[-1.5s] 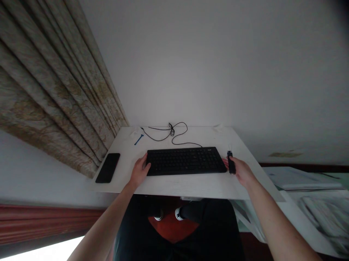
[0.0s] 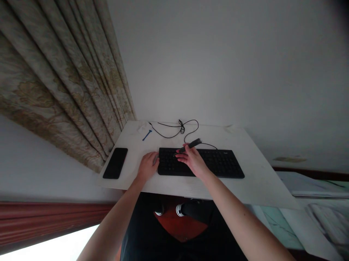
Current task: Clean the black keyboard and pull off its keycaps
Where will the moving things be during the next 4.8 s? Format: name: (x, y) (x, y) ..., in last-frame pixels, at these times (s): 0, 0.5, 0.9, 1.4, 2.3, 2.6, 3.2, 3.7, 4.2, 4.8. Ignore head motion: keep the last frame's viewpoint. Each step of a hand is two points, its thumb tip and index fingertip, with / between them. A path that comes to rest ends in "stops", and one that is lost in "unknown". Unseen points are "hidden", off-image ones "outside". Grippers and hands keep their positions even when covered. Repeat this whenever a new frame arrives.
black cleaning brush with keycap puller: (191, 146) (185, 145) (174, 144) (168, 145) (167, 145) (168, 145) (168, 142) (165, 142) (179, 144) (175, 155)
right hand: (185, 146)/(183, 146) (171, 148)/(176, 144) (163, 148)/(165, 145) (160, 150)/(160, 149) (161, 151)/(161, 151) (162, 150)/(162, 150) (163, 150)/(163, 149) (160, 147)/(160, 147) (167, 148)/(168, 147) (166, 155)/(166, 153)

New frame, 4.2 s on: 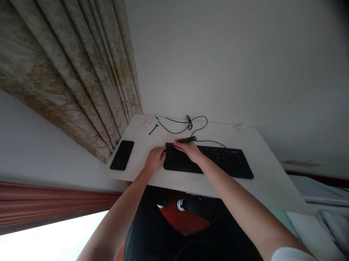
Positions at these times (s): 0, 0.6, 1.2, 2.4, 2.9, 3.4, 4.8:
black cleaning brush with keycap puller: (187, 140) (181, 150) (178, 144) (184, 142) (181, 139) (182, 138) (178, 138)
left hand: (165, 153)/(168, 149) (165, 154)/(168, 148) (165, 154)/(168, 149) (167, 146)/(170, 146) stops
right hand: (175, 143)/(175, 142) (174, 150)/(174, 149) (172, 147)/(172, 147) (175, 146)/(175, 145) (174, 146)/(173, 144) (175, 145)/(174, 143) (170, 143)/(171, 143)

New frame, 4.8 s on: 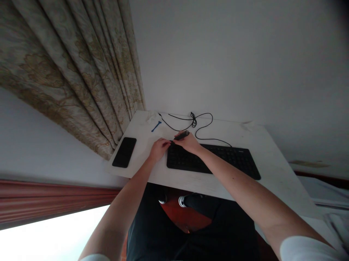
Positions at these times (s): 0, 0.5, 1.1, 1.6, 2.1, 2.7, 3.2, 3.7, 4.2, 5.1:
black cleaning brush with keycap puller: (182, 136) (190, 134) (182, 138) (182, 136) (180, 138) (182, 138) (185, 135) (182, 137) (183, 130) (184, 128)

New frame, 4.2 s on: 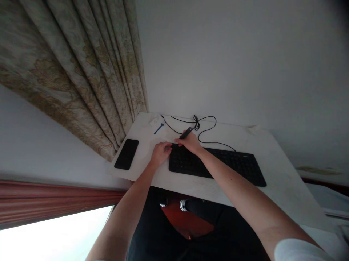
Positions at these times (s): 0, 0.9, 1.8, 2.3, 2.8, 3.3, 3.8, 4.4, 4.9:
black cleaning brush with keycap puller: (186, 133) (187, 131) (187, 131) (184, 132) (179, 135) (179, 137) (181, 135) stops

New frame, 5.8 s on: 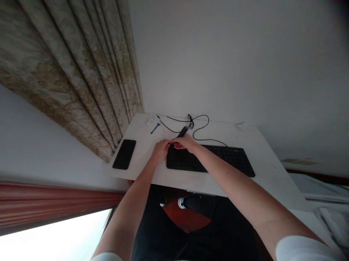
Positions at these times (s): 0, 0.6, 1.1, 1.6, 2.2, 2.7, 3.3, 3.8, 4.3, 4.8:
black cleaning brush with keycap puller: (183, 133) (178, 131) (180, 132) (180, 133) (176, 132) (185, 129) (212, 140) stops
small black keycap: hidden hidden hidden hidden (170, 144) (165, 141) (165, 139) (165, 138) (163, 138) (168, 138)
left hand: (168, 146)/(172, 144) (169, 146)/(173, 144) (169, 146)/(173, 145) (169, 146)/(173, 144) (169, 146)/(173, 145) (167, 143)/(169, 141) (166, 140)/(166, 141) (167, 137)/(165, 141) (164, 135)/(164, 138) (167, 139)/(169, 140)
right hand: (171, 142)/(173, 141) (170, 140)/(171, 140) (171, 141)/(172, 141) (171, 141)/(174, 141) (169, 137)/(171, 139) (175, 134)/(177, 136) (200, 141)/(199, 144) stops

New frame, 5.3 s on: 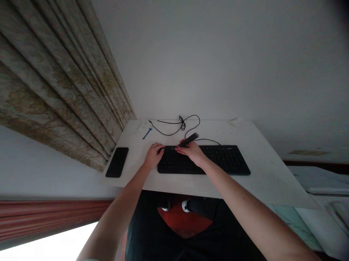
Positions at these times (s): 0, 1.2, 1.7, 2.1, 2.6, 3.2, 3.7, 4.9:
black cleaning brush with keycap puller: (188, 141) (169, 138) (172, 141) (173, 142) (174, 143) (174, 141) (172, 143) (166, 141)
right hand: (176, 148)/(180, 143) (168, 147)/(167, 146) (168, 148)/(168, 146) (168, 148)/(169, 146) (167, 147)/(171, 147) (168, 147)/(171, 145) (168, 148)/(170, 146) (164, 147)/(166, 145)

